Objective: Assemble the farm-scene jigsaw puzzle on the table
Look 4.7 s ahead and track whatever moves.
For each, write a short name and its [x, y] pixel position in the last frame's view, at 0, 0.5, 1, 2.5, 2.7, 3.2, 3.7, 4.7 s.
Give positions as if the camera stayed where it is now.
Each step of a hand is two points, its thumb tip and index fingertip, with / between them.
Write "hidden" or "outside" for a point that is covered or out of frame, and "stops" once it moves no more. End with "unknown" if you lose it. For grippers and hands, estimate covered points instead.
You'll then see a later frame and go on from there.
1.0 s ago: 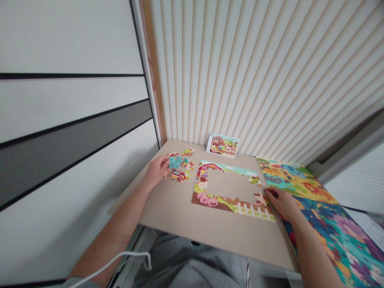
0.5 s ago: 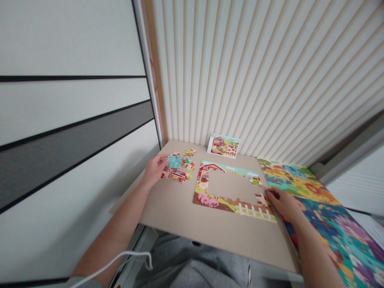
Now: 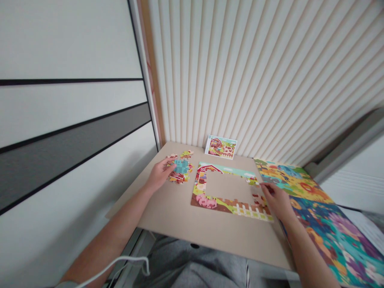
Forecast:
cow-patterned edge puzzle piece with teal back: [182, 166] [200, 186] [225, 184] [261, 185] [261, 186] stops
left hand: [177, 165]/[177, 161] [190, 194]/[197, 195] [177, 169]/[178, 169] [197, 200]/[205, 198] stops
right hand: [261, 187]/[259, 187] [206, 187]/[200, 181] [227, 184]/[226, 177] [263, 185]/[262, 187] [262, 185]/[261, 186] [261, 186]/[260, 188] [260, 187]/[257, 187] [260, 186]/[256, 186]

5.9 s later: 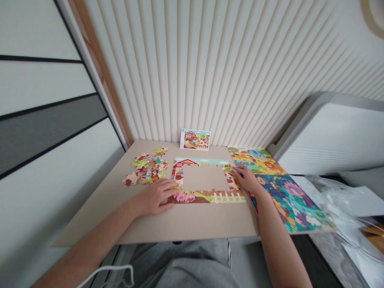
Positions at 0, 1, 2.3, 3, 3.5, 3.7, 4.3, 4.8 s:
cream and brown cow-spotted puzzle piece: [142, 157] [142, 157] [143, 153] [190, 171] [195, 178] [194, 180] [201, 182] [201, 182]
left hand: [172, 204]/[182, 192] [175, 201]/[180, 184] [148, 157]/[147, 151] [187, 179]/[190, 166] [181, 179]/[185, 174] [183, 182]/[187, 178] [184, 185]/[188, 183] [187, 189]/[191, 188]
right hand: [235, 172]/[231, 168] [223, 174]/[222, 167] [228, 168]/[225, 165] [196, 169]/[193, 165] [201, 174]/[200, 167] [201, 174]/[199, 172] stops

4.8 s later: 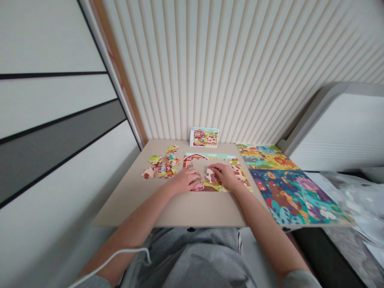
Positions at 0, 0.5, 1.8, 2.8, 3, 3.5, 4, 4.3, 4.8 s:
cream and brown cow-spotted puzzle piece: [211, 175] [206, 169] [236, 162] [234, 172] [234, 172] [234, 175] [231, 173] [234, 163] [236, 164]
left hand: [199, 182]/[202, 181] [199, 181]/[201, 174] [196, 173]/[199, 172] [197, 175]/[200, 176] stops
right hand: [213, 169]/[208, 169] [212, 166]/[209, 165] [242, 157]/[238, 156] [234, 170]/[231, 173] [234, 169]/[232, 173] [235, 174]/[229, 175] [232, 169]/[228, 172] [239, 157]/[236, 155] [242, 158]/[239, 155]

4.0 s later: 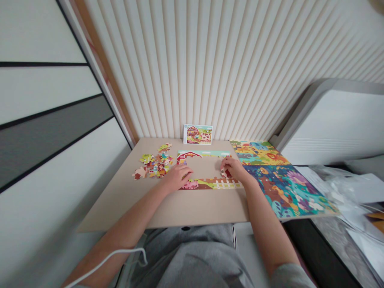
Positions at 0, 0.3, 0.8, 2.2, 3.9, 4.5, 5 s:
cream and brown cow-spotted puzzle piece: [225, 170] [227, 160] [230, 161] [221, 164] stops
right hand: [226, 166]/[221, 169] [233, 154]/[229, 152] [235, 155]/[233, 152] [225, 167]/[222, 164] [230, 165]/[225, 162] [225, 167]/[223, 164] [227, 166]/[223, 165]

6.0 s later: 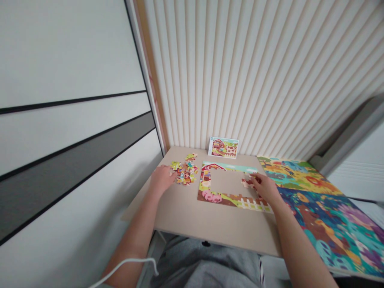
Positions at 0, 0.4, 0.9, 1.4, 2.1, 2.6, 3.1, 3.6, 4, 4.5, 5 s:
cream puzzle piece with a brown patch: [167, 178] [169, 178] [203, 169] [236, 173] [241, 181] [249, 190] [246, 189] [246, 190] [249, 189] [253, 192] [253, 192]
left hand: [177, 172]/[174, 171] [175, 184]/[170, 175] [211, 174]/[203, 169] [237, 176]/[239, 171] [238, 188]/[239, 179] [239, 186]/[241, 183] [239, 193]/[243, 189] [244, 196]/[247, 192] [253, 197]/[250, 193] [253, 198]/[251, 198] [252, 197]/[251, 198]
right hand: [252, 178]/[250, 176] [253, 176]/[250, 174] [245, 175]/[241, 172] [241, 176]/[238, 172] [247, 174]/[242, 171] [246, 183]/[241, 177] [264, 171]/[260, 168] [264, 172]/[259, 169] [264, 172]/[258, 169] stops

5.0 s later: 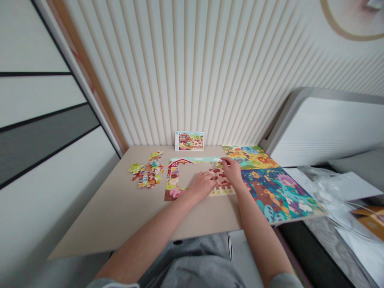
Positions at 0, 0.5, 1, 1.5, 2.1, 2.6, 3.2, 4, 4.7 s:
left hand: [218, 185]/[217, 186] [217, 185]/[216, 185] [219, 189]/[219, 187] [218, 190]/[220, 187] [204, 181]/[212, 175] [151, 180]/[152, 172] [150, 180]/[152, 170] [150, 183]/[148, 181] [139, 176]/[140, 176]

